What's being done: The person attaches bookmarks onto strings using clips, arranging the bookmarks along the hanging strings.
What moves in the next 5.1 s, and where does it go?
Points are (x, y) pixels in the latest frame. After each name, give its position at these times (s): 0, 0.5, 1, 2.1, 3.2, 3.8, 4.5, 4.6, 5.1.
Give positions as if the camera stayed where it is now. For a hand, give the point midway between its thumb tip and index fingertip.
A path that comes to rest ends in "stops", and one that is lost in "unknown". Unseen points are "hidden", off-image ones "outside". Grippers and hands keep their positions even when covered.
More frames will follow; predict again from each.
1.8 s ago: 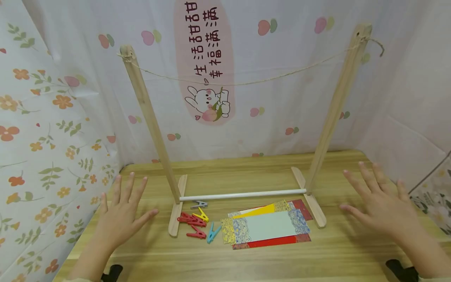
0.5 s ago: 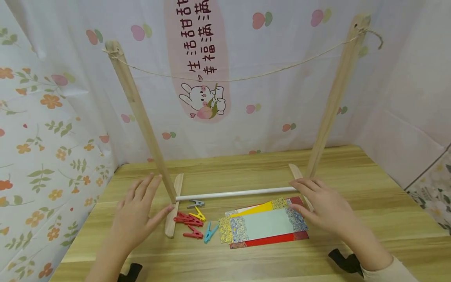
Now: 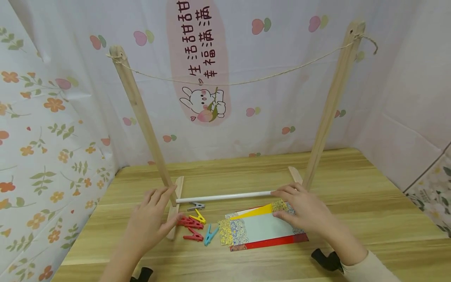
light blue clothespin: (210, 234) (210, 234) (210, 234) (213, 232) (213, 226) (215, 225) (216, 202) (217, 198) (219, 187)
pale green bookmark with blue patterned ends: (267, 227) (267, 227) (267, 227) (263, 227) (266, 228) (273, 228) (276, 222) (276, 221) (280, 213)
left hand: (182, 200) (200, 211) (212, 227) (215, 239) (218, 233) (222, 230) (224, 206) (224, 202) (228, 188)
right hand: (275, 205) (261, 216) (258, 225) (264, 229) (264, 224) (264, 222) (268, 213) (269, 211) (277, 202)

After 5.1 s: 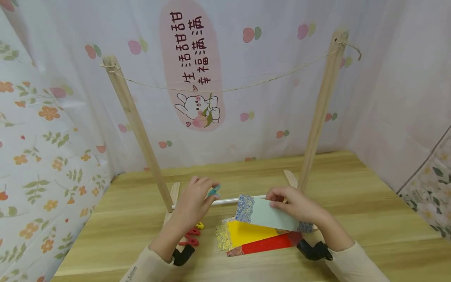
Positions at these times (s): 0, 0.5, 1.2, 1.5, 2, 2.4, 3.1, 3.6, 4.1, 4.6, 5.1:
light blue clothespin: (214, 191) (230, 175) (239, 142) (253, 118) (269, 88) (282, 66) (299, 50) (311, 48) (329, 42) (327, 48) (325, 54)
pale green bookmark with blue patterned ends: (272, 215) (279, 201) (303, 168) (304, 156) (310, 131) (316, 117) (313, 112) (314, 108) (316, 107) stops
left hand: (223, 192) (238, 175) (248, 141) (262, 118) (276, 89) (290, 67) (306, 44) (319, 40) (337, 35) (334, 39) (333, 43)
right hand: (271, 205) (284, 191) (315, 159) (320, 148) (328, 126) (335, 111) (331, 104) (330, 102) (333, 99) stops

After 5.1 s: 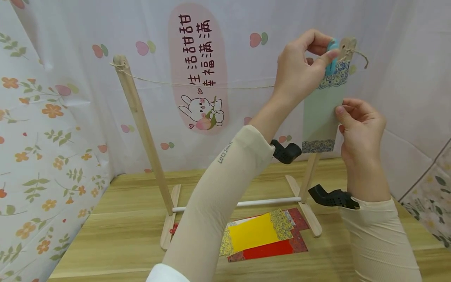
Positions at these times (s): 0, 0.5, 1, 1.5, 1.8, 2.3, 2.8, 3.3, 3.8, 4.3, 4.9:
left hand: (340, 48) (343, 50) (338, 51) (320, 62) (289, 94) (244, 142) (211, 172) (199, 190) (199, 201) (197, 211) (196, 219)
right hand: (340, 102) (342, 100) (344, 106) (350, 112) (360, 122) (333, 144) (297, 165) (271, 185) (260, 200) (254, 219) (256, 229)

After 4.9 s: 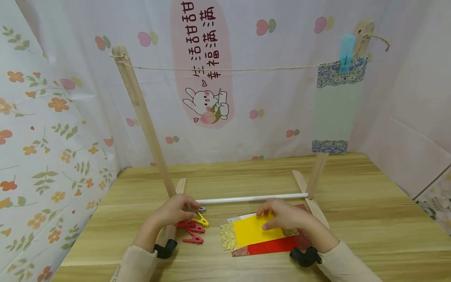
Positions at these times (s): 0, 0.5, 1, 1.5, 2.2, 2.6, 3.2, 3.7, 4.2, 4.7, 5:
yellow clothespin: (201, 219) (201, 220) (201, 219) (199, 222) (202, 220) (204, 223) (204, 221) (204, 221) (206, 216) (207, 209) (209, 206)
yellow bookmark with patterned ends: (258, 229) (258, 229) (258, 228) (260, 228) (260, 228) (260, 227) (259, 226) (260, 225) (258, 225) (260, 219) (261, 215)
left hand: (200, 214) (201, 218) (200, 219) (197, 221) (200, 215) (203, 217) (202, 221) (201, 222) (203, 216) (209, 209) (212, 206)
right hand: (261, 225) (263, 227) (267, 231) (268, 230) (268, 230) (268, 230) (267, 229) (267, 222) (266, 217) (268, 210) (271, 206)

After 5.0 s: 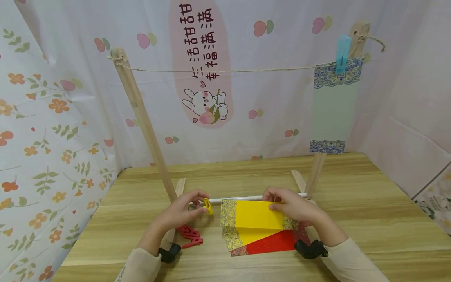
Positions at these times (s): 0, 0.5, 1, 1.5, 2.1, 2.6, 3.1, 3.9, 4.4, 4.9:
yellow clothespin: (208, 206) (209, 198) (214, 190) (219, 179) (224, 158) (238, 135) (255, 108) (281, 73) (292, 56) (303, 58)
yellow bookmark with patterned ends: (259, 215) (261, 207) (263, 196) (272, 174) (286, 152) (299, 136) (307, 126) (306, 117) stops
left hand: (211, 206) (212, 193) (216, 188) (222, 177) (226, 158) (240, 134) (258, 105) (284, 67) (294, 46) (308, 47)
right hand: (269, 206) (273, 200) (279, 191) (290, 174) (306, 158) (317, 147) (322, 138) (322, 131) stops

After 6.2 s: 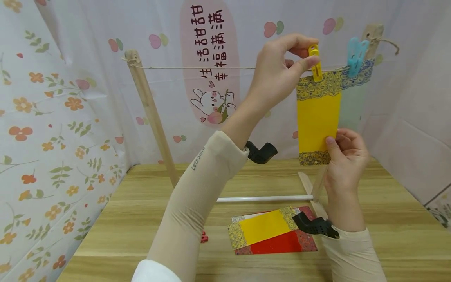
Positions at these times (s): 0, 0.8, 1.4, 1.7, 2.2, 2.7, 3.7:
yellow clothespin: (316, 63) (316, 69) (314, 75) stops
yellow bookmark with patterned ends: (318, 118) (315, 121) (311, 123) (310, 122) (304, 122) stops
left hand: (322, 51) (323, 57) (319, 62) (316, 61) (312, 71) (293, 113) (210, 178)
right hand: (333, 131) (329, 132) (326, 135) (325, 137) (333, 136) (319, 141) (274, 175)

